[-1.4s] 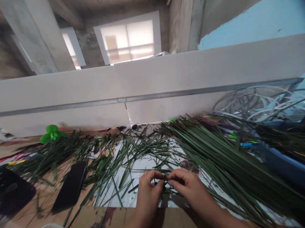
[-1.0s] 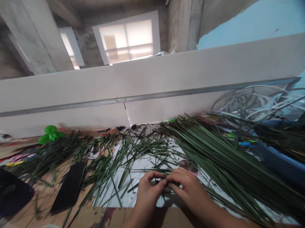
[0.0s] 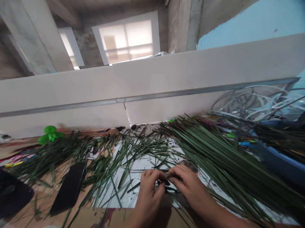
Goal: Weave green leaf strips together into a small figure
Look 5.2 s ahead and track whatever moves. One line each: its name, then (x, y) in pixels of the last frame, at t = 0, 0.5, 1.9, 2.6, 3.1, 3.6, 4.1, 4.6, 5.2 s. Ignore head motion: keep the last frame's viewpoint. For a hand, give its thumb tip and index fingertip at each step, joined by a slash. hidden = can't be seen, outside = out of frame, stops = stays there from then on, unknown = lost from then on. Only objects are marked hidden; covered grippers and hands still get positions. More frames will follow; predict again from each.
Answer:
left hand: (162, 183)/(167, 183) (162, 183)/(166, 182) (169, 184)/(166, 184) (163, 181)/(162, 181) (164, 183)/(164, 183) (164, 183)/(164, 184) (163, 179)/(162, 180) (163, 183)/(163, 183) (164, 184)/(164, 185)

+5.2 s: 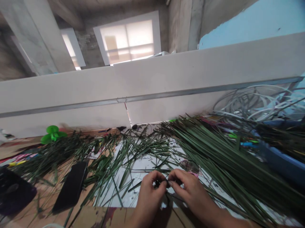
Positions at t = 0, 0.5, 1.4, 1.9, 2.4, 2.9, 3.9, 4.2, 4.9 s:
left hand: (165, 184)/(165, 185) (166, 182)/(168, 181) (164, 178)/(163, 181) (167, 177)/(166, 179) (167, 177)/(167, 180) (165, 180)/(167, 183) (168, 180)/(172, 178) (167, 182)/(170, 177) (166, 183)/(168, 178)
right hand: (171, 181)/(170, 185) (171, 178)/(171, 182) (170, 181)/(164, 182) (170, 180)/(165, 181) (169, 178)/(167, 179) (172, 178)/(169, 181) (172, 177)/(170, 179) (172, 176)/(171, 178) (174, 172)/(172, 174)

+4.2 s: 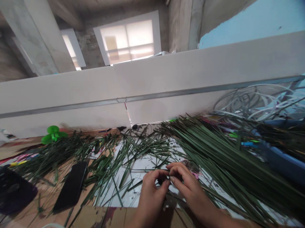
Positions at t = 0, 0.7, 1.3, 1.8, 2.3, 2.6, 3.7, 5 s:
woven green leaf figure: (167, 179) (167, 177) (166, 174) (166, 174) (165, 173) (164, 173) (162, 175) (166, 172)
left hand: (167, 181)/(170, 177) (166, 183)/(168, 178) (163, 177)/(167, 178) (162, 176)/(165, 178) (158, 173)/(162, 175) (161, 175)/(165, 177) (160, 170)/(160, 167) (171, 179)/(170, 168)
right hand: (172, 176)/(171, 178) (174, 172)/(172, 174) (170, 172)/(170, 171) (169, 175)/(172, 180) (170, 176)/(173, 182) (170, 170)/(168, 175) (170, 182)/(169, 186) (167, 177)/(173, 177)

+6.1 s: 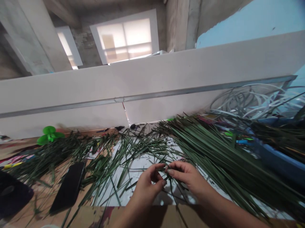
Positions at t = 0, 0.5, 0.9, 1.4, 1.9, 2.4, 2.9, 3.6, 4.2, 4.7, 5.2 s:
left hand: (168, 183)/(165, 166) (162, 179)/(165, 184) (160, 180)/(165, 187) (158, 174)/(160, 179) (163, 177)/(164, 181) (162, 169)/(164, 166) (162, 169)/(161, 174) (164, 173)/(163, 175) (163, 174)/(164, 174) (161, 174)/(163, 175) (161, 167)/(160, 168)
right hand: (166, 170)/(167, 173) (166, 170)/(167, 174) (166, 171)/(168, 176) (165, 172)/(169, 175) (165, 173)/(168, 176) (165, 178)/(171, 181) (166, 179)/(168, 180) (166, 176)/(166, 178) (167, 174)/(169, 178) (167, 175)/(168, 179) (169, 165)/(167, 166)

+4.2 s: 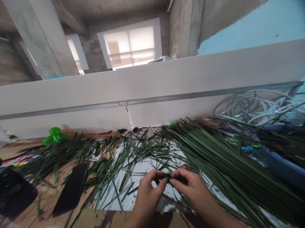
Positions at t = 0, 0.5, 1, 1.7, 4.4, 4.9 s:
woven green leaf figure: (167, 177) (167, 178) (165, 175) (160, 172) (160, 176) (158, 172)
left hand: (167, 179)/(167, 179) (164, 179)/(166, 180) (164, 172)/(163, 173) (158, 170)/(156, 173) (158, 169)/(163, 175) (162, 175)/(162, 173)
right hand: (170, 179)/(172, 183) (170, 180)/(172, 184) (173, 169)/(170, 170) (170, 178)/(171, 180) (118, 194)/(117, 194) (121, 176)/(114, 175)

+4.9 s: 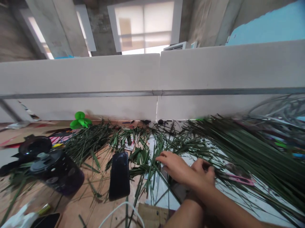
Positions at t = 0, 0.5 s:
right hand: (166, 166)/(157, 165) (165, 170)/(162, 174)

